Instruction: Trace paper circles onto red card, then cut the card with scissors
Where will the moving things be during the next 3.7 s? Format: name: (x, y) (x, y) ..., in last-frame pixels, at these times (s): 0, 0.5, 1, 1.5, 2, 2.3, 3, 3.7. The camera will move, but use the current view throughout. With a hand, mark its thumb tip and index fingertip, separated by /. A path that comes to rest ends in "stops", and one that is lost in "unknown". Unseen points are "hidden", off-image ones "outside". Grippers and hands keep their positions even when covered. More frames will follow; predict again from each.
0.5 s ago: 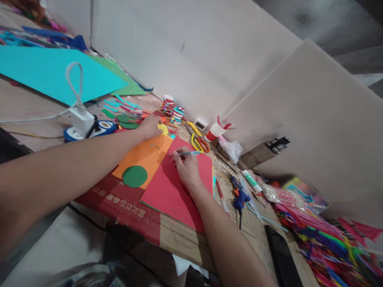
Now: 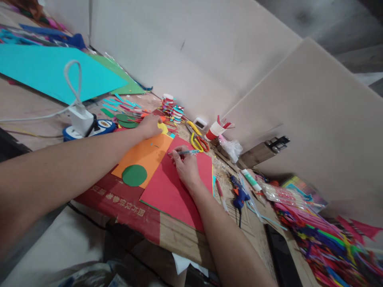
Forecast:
green paper circle: (134, 175) (134, 175) (134, 175) (134, 175) (134, 175) (134, 176) (175, 160) (172, 165)
clear blue pen: (186, 152) (188, 152) (187, 152) (201, 150) (233, 170) (230, 175) stops
yellow paper circle: (162, 128) (162, 128) (163, 128) (163, 128) (170, 137) (179, 150) stops
left hand: (161, 130)/(161, 124) (161, 131)/(161, 124) (161, 130)/(161, 124) (160, 131)/(162, 124) (172, 139)/(171, 134) (134, 180)/(147, 168) (178, 161)/(173, 158) (179, 167)/(170, 162)
right hand: (173, 151)/(172, 155) (174, 151)/(173, 155) (174, 150)/(172, 155) (187, 145)/(186, 150) (218, 161)/(215, 164) (218, 167)/(214, 169) stops

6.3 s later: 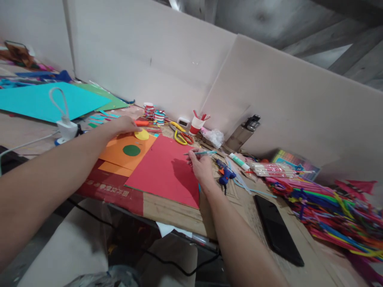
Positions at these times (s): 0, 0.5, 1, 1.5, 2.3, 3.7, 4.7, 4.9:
green paper circle: (132, 150) (131, 151) (153, 153) (153, 160) stops
clear blue pen: (200, 153) (202, 153) (201, 153) (199, 153) (198, 154) (226, 153) stops
left hand: (146, 134)/(134, 135) (135, 154)/(134, 145) (154, 152)/(149, 150) (151, 160)/(149, 157) (152, 160)/(150, 157) (152, 160)/(152, 156) (153, 159)/(160, 147) (153, 159)/(160, 141)
right hand: (189, 150)/(189, 154) (190, 150)/(189, 154) (189, 150)/(189, 154) (187, 151)/(187, 155) (186, 151)/(185, 155) (217, 144)/(215, 145) (216, 144)/(211, 146) (215, 144)/(210, 146)

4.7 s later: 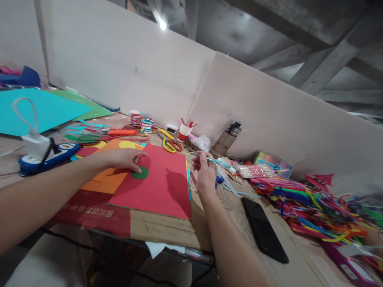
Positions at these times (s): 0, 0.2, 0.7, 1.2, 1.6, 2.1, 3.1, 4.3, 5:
clear blue pen: (211, 160) (212, 160) (211, 160) (207, 159) (211, 161) (207, 159) (200, 158) (196, 159) (205, 159)
left hand: (140, 171)/(147, 156) (141, 170)/(147, 150) (140, 170)/(147, 150) (140, 170)/(148, 151) (140, 170)/(148, 151) (140, 170)/(146, 157) (140, 170)/(146, 157) (138, 170)/(142, 170) (139, 174)/(142, 169)
right hand: (203, 152)/(198, 154) (202, 152)/(198, 153) (200, 153)/(196, 155) (198, 153)/(194, 155) (199, 153)/(195, 155) (198, 152)/(194, 155) (192, 154)/(187, 163) (187, 155)/(183, 165) (196, 152)/(191, 159)

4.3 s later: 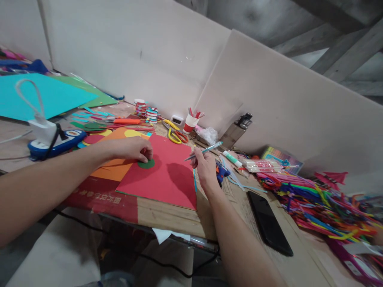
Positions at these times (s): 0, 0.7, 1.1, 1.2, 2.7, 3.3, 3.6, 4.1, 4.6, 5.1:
clear blue pen: (204, 151) (213, 151) (212, 154) (211, 153) (195, 158) (192, 152) (178, 146) (175, 150) (170, 153) (169, 154)
left hand: (144, 160)/(148, 160) (145, 164)/(148, 159) (144, 164)/(148, 160) (143, 165)/(148, 159) (140, 168)/(145, 169) (141, 166)/(146, 169) (140, 159)/(146, 162) (141, 164)/(148, 167) stops
right hand: (195, 146)/(190, 156) (205, 143)/(199, 151) (200, 147)/(197, 148) (199, 147)/(196, 148) (182, 153)/(178, 157) (177, 148)/(174, 153) (165, 145)/(163, 151) (164, 148)/(162, 153) (159, 152)/(157, 158) (158, 153)/(157, 158)

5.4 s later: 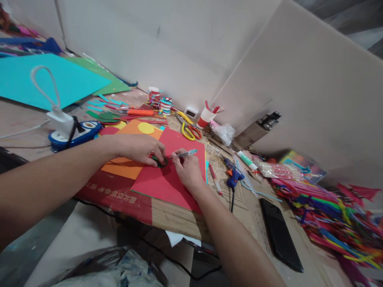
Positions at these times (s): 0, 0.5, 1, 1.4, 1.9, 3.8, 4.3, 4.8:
clear blue pen: (184, 154) (184, 154) (185, 155) (183, 155) (184, 156) (178, 142) (177, 143) (182, 146)
right hand: (173, 153)/(170, 157) (173, 154)/(171, 159) (173, 154)/(171, 160) (172, 153)/(170, 159) (172, 156)/(170, 161) (167, 144)/(165, 151) (166, 144)/(164, 151) (172, 146)/(169, 153)

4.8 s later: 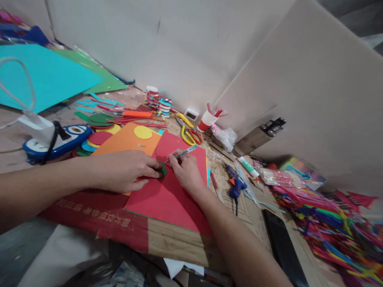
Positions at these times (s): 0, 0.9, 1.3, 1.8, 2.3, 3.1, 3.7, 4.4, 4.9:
clear blue pen: (182, 154) (184, 154) (180, 153) (174, 153) (170, 154) (179, 150) (194, 169) (168, 165) (166, 163)
left hand: (145, 179)/(164, 180) (146, 187)/(159, 180) (147, 186)/(159, 180) (149, 198)/(160, 179) (149, 203)/(155, 183) (149, 202)/(157, 182) (155, 165)/(162, 170) (153, 161)/(156, 167) (152, 160)/(155, 168)
right hand: (171, 155)/(168, 162) (171, 154)/(168, 162) (167, 153)/(165, 161) (162, 154)/(160, 160) (157, 154)/(155, 161) (162, 149)/(159, 155) (177, 164)/(174, 167) (152, 163)/(149, 165) (151, 163)/(149, 164)

